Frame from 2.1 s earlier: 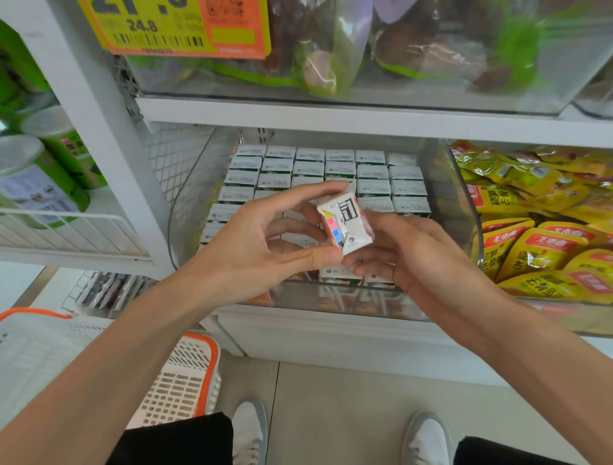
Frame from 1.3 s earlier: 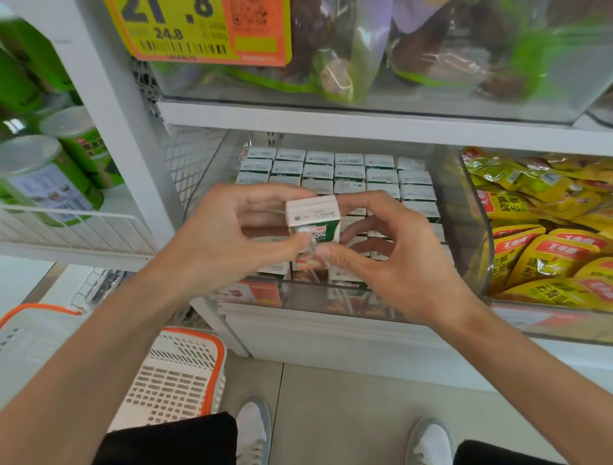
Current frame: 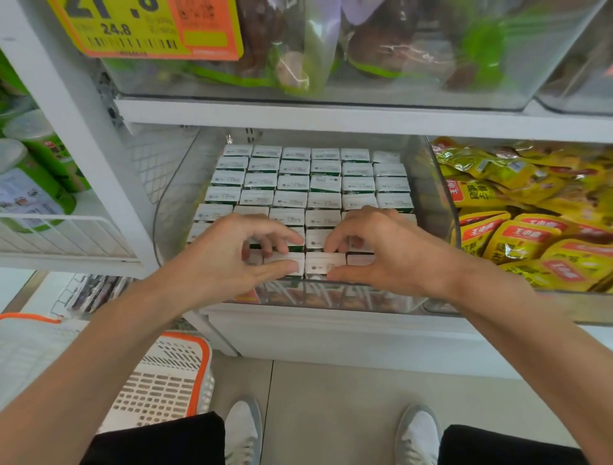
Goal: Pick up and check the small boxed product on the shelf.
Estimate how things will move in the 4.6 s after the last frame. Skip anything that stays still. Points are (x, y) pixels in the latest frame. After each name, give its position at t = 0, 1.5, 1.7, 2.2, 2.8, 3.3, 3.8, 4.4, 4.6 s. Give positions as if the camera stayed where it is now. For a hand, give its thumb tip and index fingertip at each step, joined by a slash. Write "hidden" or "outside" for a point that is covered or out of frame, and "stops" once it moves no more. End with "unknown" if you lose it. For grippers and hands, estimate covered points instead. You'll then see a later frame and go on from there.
small apple juice carton: (325, 264) (315, 220) (315, 218) (312, 224) (308, 216) (299, 216) (313, 216) (306, 222) (304, 221)
left hand: (297, 268)/(307, 245) (297, 220)/(304, 194) (288, 214)/(302, 191) (306, 222)/(312, 187) (300, 214)/(300, 190) (294, 218)/(286, 189) (284, 217)/(287, 193) (309, 223)/(314, 197) (305, 216)/(303, 191)
right hand: (327, 276)/(324, 252) (339, 229)/(341, 220) (336, 226)/(339, 218) (318, 246)/(318, 219) (326, 226)/(321, 222) (325, 225)/(326, 210) (330, 224)/(328, 213) (317, 239)/(318, 216) (317, 235)/(311, 214)

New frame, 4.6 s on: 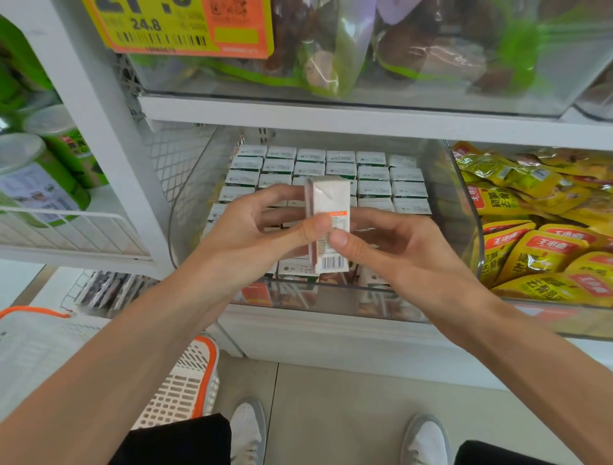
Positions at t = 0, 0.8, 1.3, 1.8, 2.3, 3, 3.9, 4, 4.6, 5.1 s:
small apple juice carton: (329, 225) (338, 225) (339, 227) (339, 222) (345, 233) (340, 218) (335, 235) (338, 236) (346, 260) (348, 274)
left hand: (326, 220)/(323, 194) (321, 227)/(322, 194) (319, 249)/(328, 203) (328, 239)/(330, 195) (325, 248)/(341, 194) (333, 230)/(337, 213) (360, 238)/(344, 214) (361, 237)/(347, 219) (342, 296)/(351, 237) (349, 305)/(350, 264)
right hand: (337, 240)/(329, 217) (350, 239)/(349, 213) (346, 249)/(351, 209) (350, 236)/(348, 199) (364, 202)/(350, 216) (354, 232)/(349, 206) (363, 236)/(340, 227) (357, 267)/(338, 213) (355, 279)/(338, 236) (365, 280)/(354, 258)

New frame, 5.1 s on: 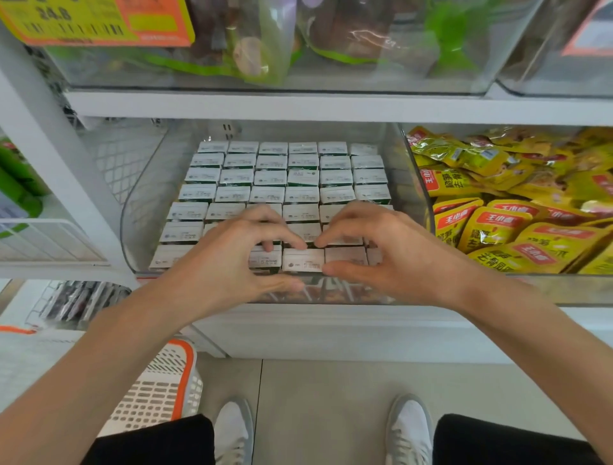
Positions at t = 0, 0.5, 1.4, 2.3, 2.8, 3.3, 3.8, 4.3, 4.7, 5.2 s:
small apple juice carton: (345, 256) (345, 259) (315, 215) (304, 209) (296, 215) (292, 208) (291, 214) (289, 204) (296, 205) (294, 210)
left hand: (306, 292)/(310, 252) (319, 269)/(322, 249) (302, 221)/(310, 188) (283, 218)/(293, 178) (291, 221)/(303, 188) (287, 209)/(304, 188) (271, 209)/(293, 193) (271, 202)/(281, 185) (267, 202)/(280, 178) (291, 214)/(303, 190)
right hand: (324, 267)/(314, 247) (344, 269)/(336, 241) (331, 223)/(337, 180) (334, 208)/(331, 199) (310, 212)/(314, 204) (312, 213)/(305, 211) (307, 227)/(304, 208) (335, 202)/(320, 194) (323, 213)/(318, 201) (309, 212)/(300, 204)

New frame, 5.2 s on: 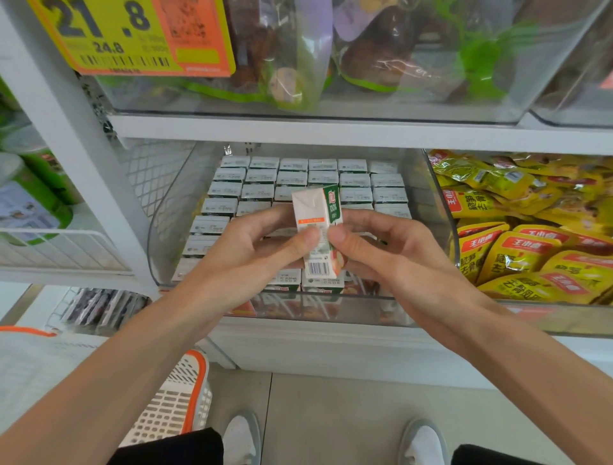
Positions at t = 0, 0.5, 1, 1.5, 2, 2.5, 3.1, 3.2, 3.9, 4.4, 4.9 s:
small apple juice carton: (320, 231) (320, 230) (322, 229) (331, 231) (330, 233) (340, 226) (349, 238) (360, 245) (367, 267) (363, 278) (363, 282)
small apple juice carton: (398, 287) (398, 287) (398, 287) (398, 287) (398, 287) (398, 287) (398, 287) (398, 287) (398, 287) (398, 287) (429, 283)
left hand: (316, 234)/(327, 210) (308, 229)/(309, 202) (318, 246)/(310, 202) (318, 248)/(312, 207) (295, 223)/(321, 192) (309, 223)/(325, 190) (342, 268)/(341, 224) (350, 277)/(346, 233) (379, 293)/(378, 241) (381, 287)/(377, 261) (410, 295)/(403, 263)
right hand: (334, 233)/(323, 224) (343, 230)/(327, 219) (332, 240)/(320, 220) (337, 253)/(333, 210) (348, 213)/(337, 214) (356, 213)/(331, 239) (368, 226)/(365, 200) (375, 239)/(368, 200) (374, 286)/(364, 252) (396, 271)/(373, 261) (426, 321)/(409, 332)

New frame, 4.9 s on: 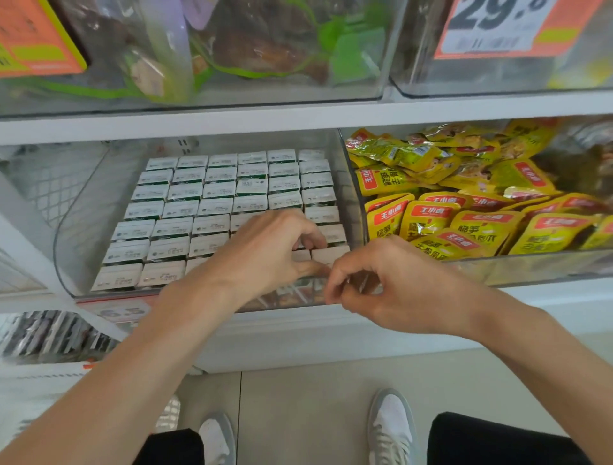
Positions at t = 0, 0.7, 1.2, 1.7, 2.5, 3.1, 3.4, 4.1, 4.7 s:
small apple juice carton: (330, 256) (336, 238) (287, 220) (220, 222) (235, 221) (232, 223) (223, 223) stops
left hand: (332, 271)/(327, 243) (326, 250)/(332, 223) (279, 250)/(283, 205) (210, 231)/(214, 202) (216, 234)/(225, 203) (216, 230)/(234, 206) (209, 228)/(233, 214) (200, 209)/(218, 199) (209, 224)/(202, 198)
right hand: (342, 292)/(326, 305) (340, 255)/(348, 216) (286, 216)/(289, 198) (229, 220)/(231, 201) (245, 216)/(251, 206) (224, 235)/(236, 212) (238, 239)/(236, 211) (233, 228)/(230, 208) (232, 239)/(235, 209)

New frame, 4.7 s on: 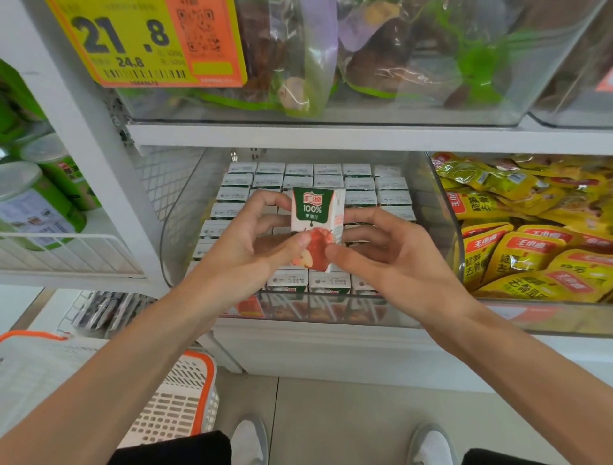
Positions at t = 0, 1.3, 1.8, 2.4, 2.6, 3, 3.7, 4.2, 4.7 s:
small apple juice carton: (317, 230) (324, 223) (325, 230) (321, 237) (325, 222) (335, 224) (342, 229) (345, 235) (379, 243)
left hand: (310, 234)/(299, 207) (313, 233)/(328, 211) (322, 242)/(314, 210) (322, 263)/(313, 211) (331, 258)/(314, 202) (311, 217)/(326, 189) (319, 233)/(330, 194) (337, 251)/(337, 212) (382, 255)/(375, 215)
right hand: (328, 252)/(333, 222) (332, 239)/(337, 217) (331, 247)/(328, 214) (330, 268)/(336, 222) (335, 250)/(335, 215) (359, 213)/(354, 193) (349, 228)/(348, 192) (349, 244)/(349, 207) (382, 249)/(378, 208)

